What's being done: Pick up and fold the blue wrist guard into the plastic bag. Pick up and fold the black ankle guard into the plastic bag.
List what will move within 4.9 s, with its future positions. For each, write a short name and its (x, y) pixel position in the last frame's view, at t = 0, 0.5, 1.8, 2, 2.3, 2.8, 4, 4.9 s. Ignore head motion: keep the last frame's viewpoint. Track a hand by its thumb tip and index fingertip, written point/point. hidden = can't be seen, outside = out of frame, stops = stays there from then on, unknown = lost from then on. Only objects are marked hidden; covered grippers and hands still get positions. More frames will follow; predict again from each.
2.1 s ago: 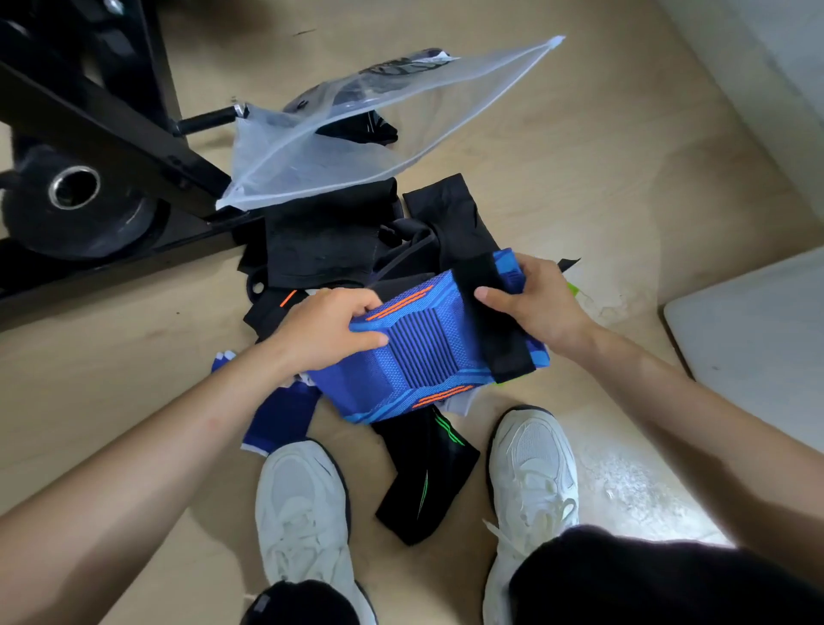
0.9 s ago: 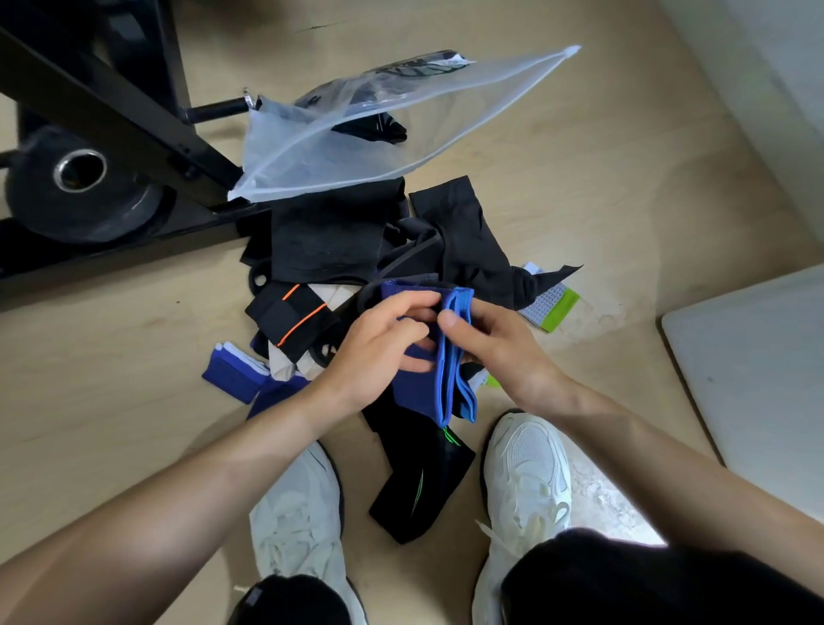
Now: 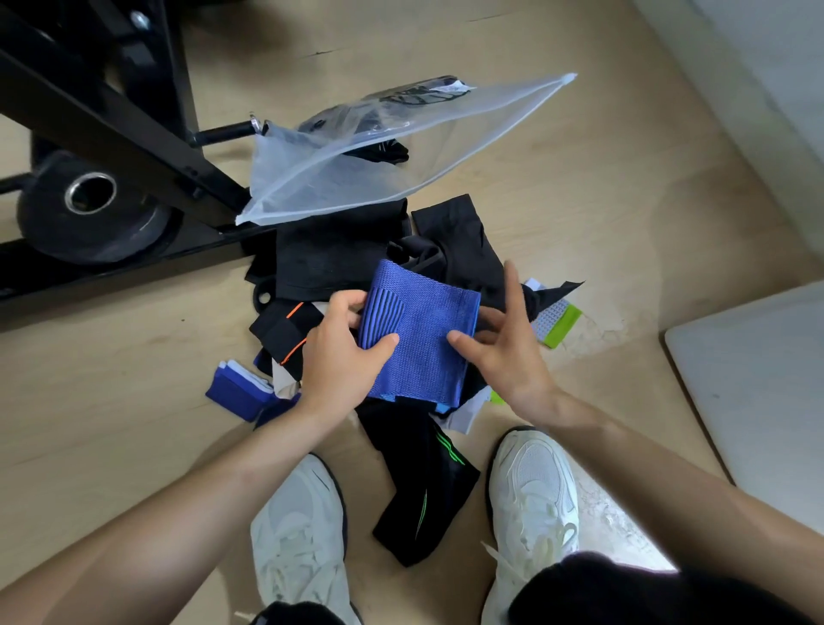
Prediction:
blue knit wrist guard: (418, 335) (429, 344) (424, 333) (442, 309) (463, 253) (398, 145) (354, 138) (354, 138)
black ankle guard with green stripes: (425, 483) (425, 483) (425, 483) (425, 483) (425, 483) (425, 483) (425, 483) (415, 449)
translucent plastic zip bag: (384, 148) (384, 148) (384, 148) (384, 148) (384, 148) (385, 84) (395, 119) (380, 181)
left hand: (398, 333)/(370, 300) (423, 364)/(431, 329) (428, 364)/(425, 282) (407, 322)/(416, 257) (340, 179)/(355, 164) (341, 192)/outside (318, 161)/(301, 37) (309, 383)/(317, 346)
right hand: (454, 334)/(496, 268) (432, 338)/(441, 302) (418, 375)/(417, 308) (437, 353)/(439, 274) (468, 276)/(463, 201) (404, 145)/(371, 86) (391, 172)/(383, 159) (416, 402)/(405, 371)

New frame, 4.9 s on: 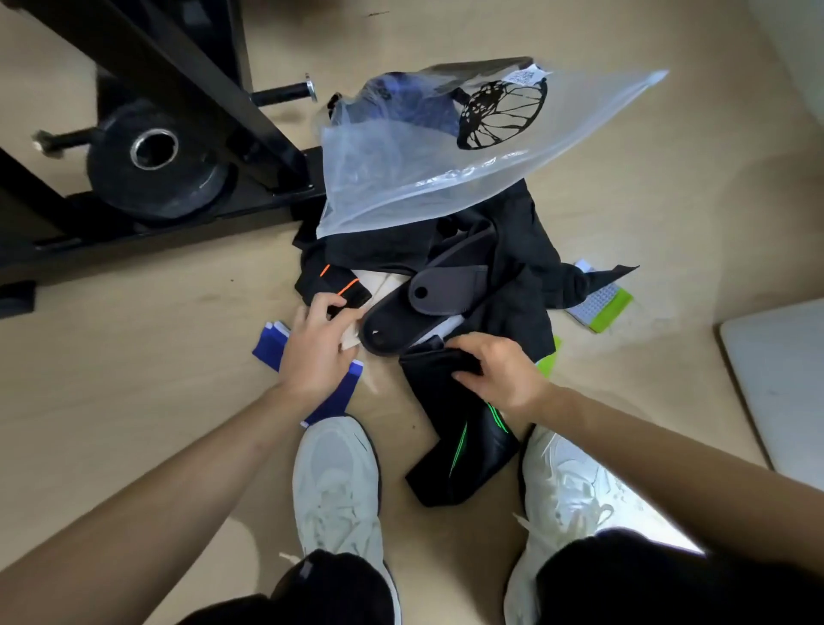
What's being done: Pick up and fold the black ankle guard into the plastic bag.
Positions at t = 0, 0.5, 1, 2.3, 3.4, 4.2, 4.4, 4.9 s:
black ankle guard with green stripes: (457, 419) (467, 359) (427, 366) (460, 350) (482, 373) (460, 351) (462, 347) (480, 357)
left hand: (352, 349)/(361, 313) (470, 393)/(460, 334) (411, 331)/(420, 323) (403, 308)/(399, 303) (465, 361)/(455, 298) (429, 323)/(424, 310) (442, 332)/(427, 298) (479, 390)/(476, 305)
right hand: (456, 375)/(446, 344) (535, 297)/(538, 305) (512, 345)/(522, 290) (518, 341)/(531, 289) (513, 357)/(502, 338) (493, 370)/(485, 311) (484, 376)/(488, 302) (478, 355)/(478, 315)

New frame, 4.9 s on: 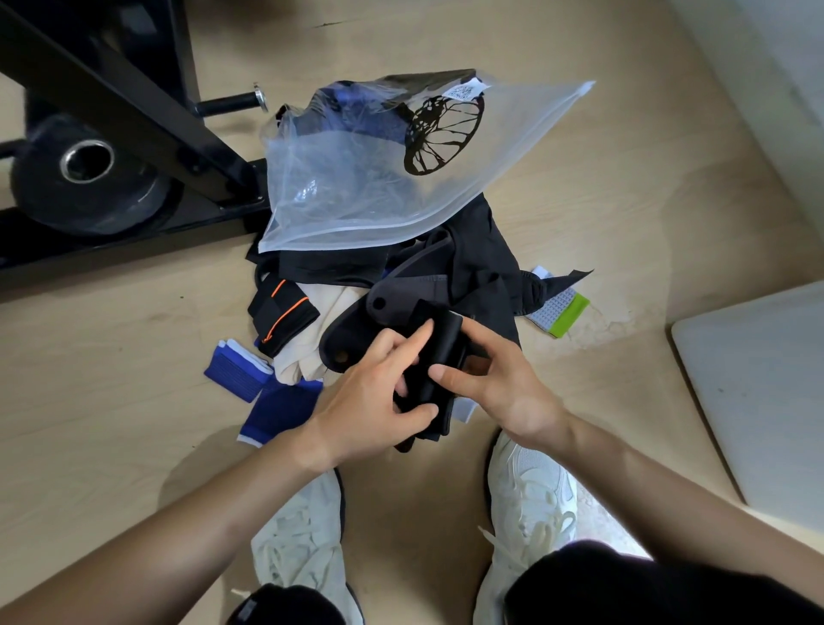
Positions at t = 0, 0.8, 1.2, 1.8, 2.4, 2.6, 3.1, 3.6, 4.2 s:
black ankle guard with green stripes: (431, 371) (426, 360) (462, 331) (483, 322) (487, 291) (467, 271) (473, 278) (524, 229) (402, 86)
translucent plastic zip bag: (389, 161) (389, 161) (389, 161) (389, 161) (408, 135) (408, 135) (420, 156) (423, 138) (415, 90)
left hand: (435, 404)/(430, 317) (430, 385)/(422, 312) (398, 322)/(404, 292) (336, 240)/(357, 254) (367, 229)/(363, 213) (375, 232)/(366, 210) (324, 175)/(370, 166) (368, 215)/(348, 12) (363, 158)/outside
right hand: (433, 368)/(433, 326) (438, 375)/(436, 306) (472, 348)/(465, 288) (488, 324)/(465, 265) (509, 309)/(441, 257) (496, 283)/(421, 234) (492, 291)/(430, 241) (552, 235)/(509, 155) (383, 82)/(416, 82)

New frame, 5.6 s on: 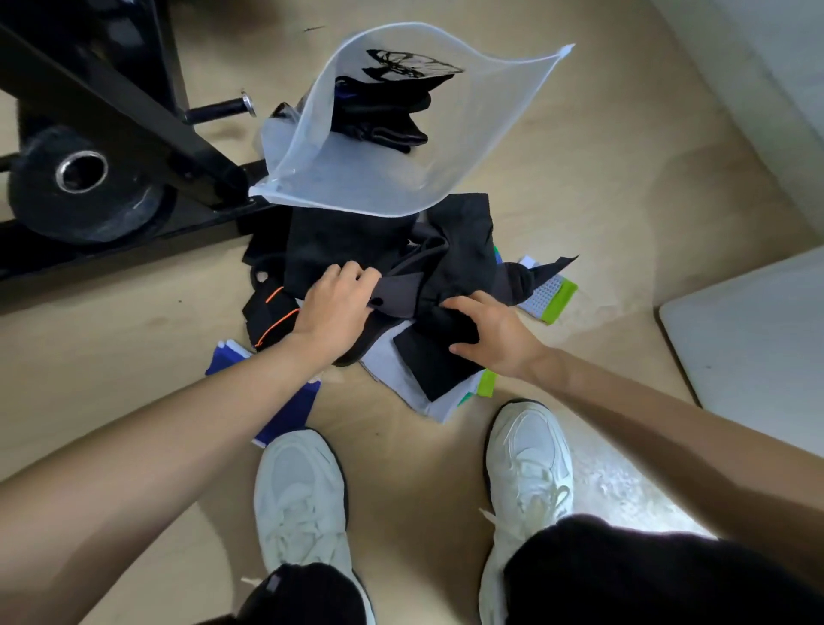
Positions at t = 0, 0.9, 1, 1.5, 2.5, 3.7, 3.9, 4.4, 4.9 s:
black ankle guard with green stripes: (341, 245) (315, 330) (310, 324) (284, 313) (317, 337) (410, 377) (414, 383) (422, 386) (431, 376)
black brace with eyelet straps: (402, 294) (402, 294) (402, 294) (442, 332) (320, 299) stops
left hand: (364, 314)/(363, 280) (314, 304)/(321, 296) (290, 292)/(298, 282) (227, 304)/(234, 311) (351, 318)/(348, 337) (369, 331)/(359, 335) (402, 336)/(392, 345) (417, 343)/(430, 329) (392, 346)/(389, 292)
right hand: (453, 351)/(444, 305) (396, 314)/(388, 293) (393, 306)/(381, 279) (453, 287)/(448, 272) (409, 325)/(419, 242) (467, 327)/(459, 344) (451, 342)/(436, 351) (428, 351)/(416, 356) (452, 359)/(438, 344)

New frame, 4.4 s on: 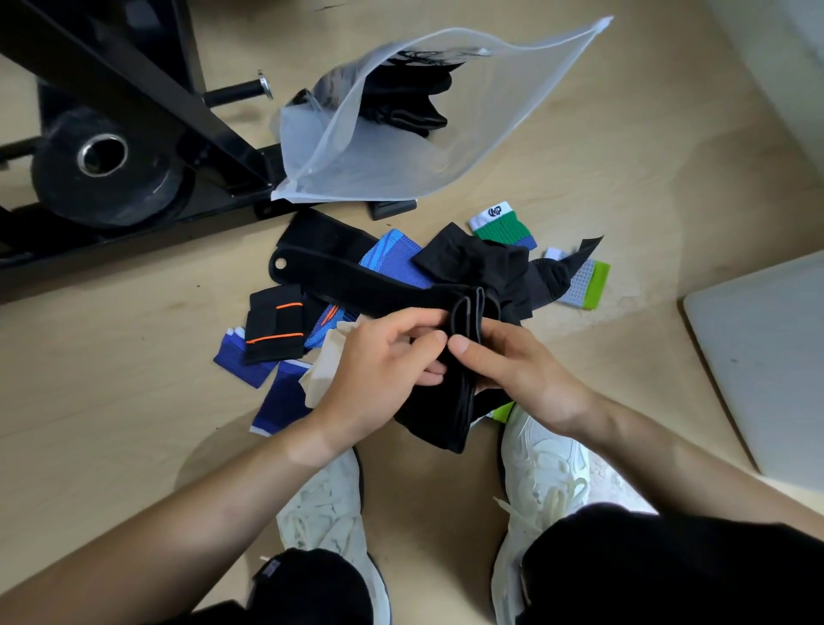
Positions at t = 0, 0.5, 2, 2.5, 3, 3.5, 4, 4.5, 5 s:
black ankle guard with green stripes: (448, 374) (457, 365) (445, 337) (437, 325) (444, 337) (452, 331) (473, 169) (393, 95) (382, 77)
translucent plastic zip bag: (418, 116) (418, 116) (418, 116) (418, 116) (418, 116) (418, 116) (418, 116) (419, 61) (413, 53)
left hand: (437, 331)/(450, 317) (412, 333)/(408, 279) (425, 351)/(423, 294) (437, 362)/(449, 320) (431, 354)/(427, 299) (447, 346)/(441, 267) (348, 171)/(351, 122) (330, 114)/outside (330, 97)/outside
right hand: (449, 339)/(436, 344) (473, 347)/(458, 332) (437, 358)/(441, 284) (436, 349)/(459, 280) (451, 357)/(464, 274) (464, 341)/(455, 258) (491, 180)/(459, 87) (398, 81)/(423, 48) (399, 140)/(396, 97)

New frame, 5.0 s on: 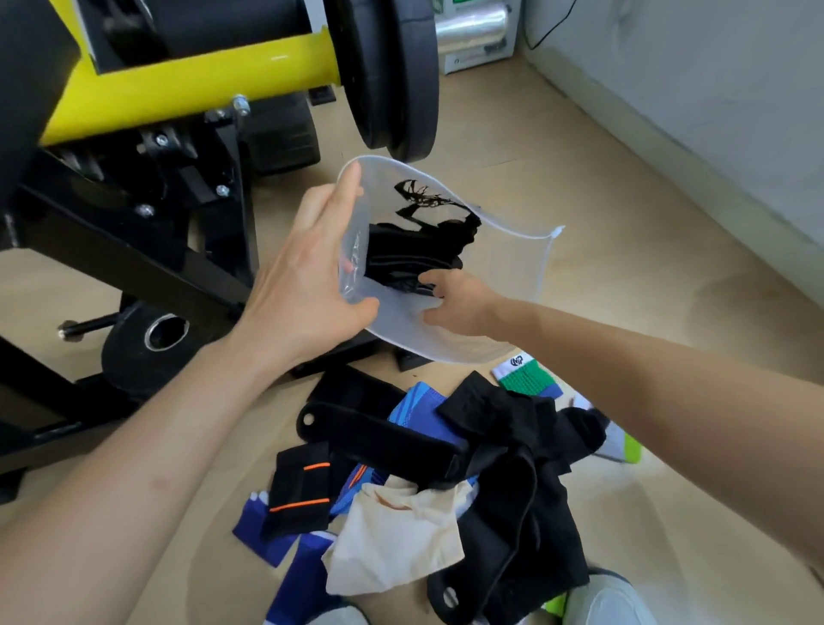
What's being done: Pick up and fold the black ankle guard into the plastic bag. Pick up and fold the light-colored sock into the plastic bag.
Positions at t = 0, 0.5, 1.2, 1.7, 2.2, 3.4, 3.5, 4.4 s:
black ankle guard with green stripes: (409, 264) (416, 281) stops
beige sock: (397, 535) (397, 535) (386, 547) (425, 557) (439, 534) (444, 521) (449, 528) (465, 542)
black brace with eyelet straps: (496, 483) (496, 483) (497, 489) (386, 454) stops
left hand: (372, 302)/(355, 164) (388, 432)/(382, 404) (384, 492)/(381, 498) (427, 500)/(416, 497) (396, 492)/(397, 495) (380, 466)/(377, 471) (403, 469)/(397, 475) (438, 485)/(420, 431)
right hand: (426, 312)/(421, 276) (523, 419)/(517, 417) (524, 463)/(525, 448) (456, 477)/(463, 492) (509, 486)/(503, 438) (512, 451)/(513, 456) (502, 456)/(498, 462) (481, 511)/(467, 487)

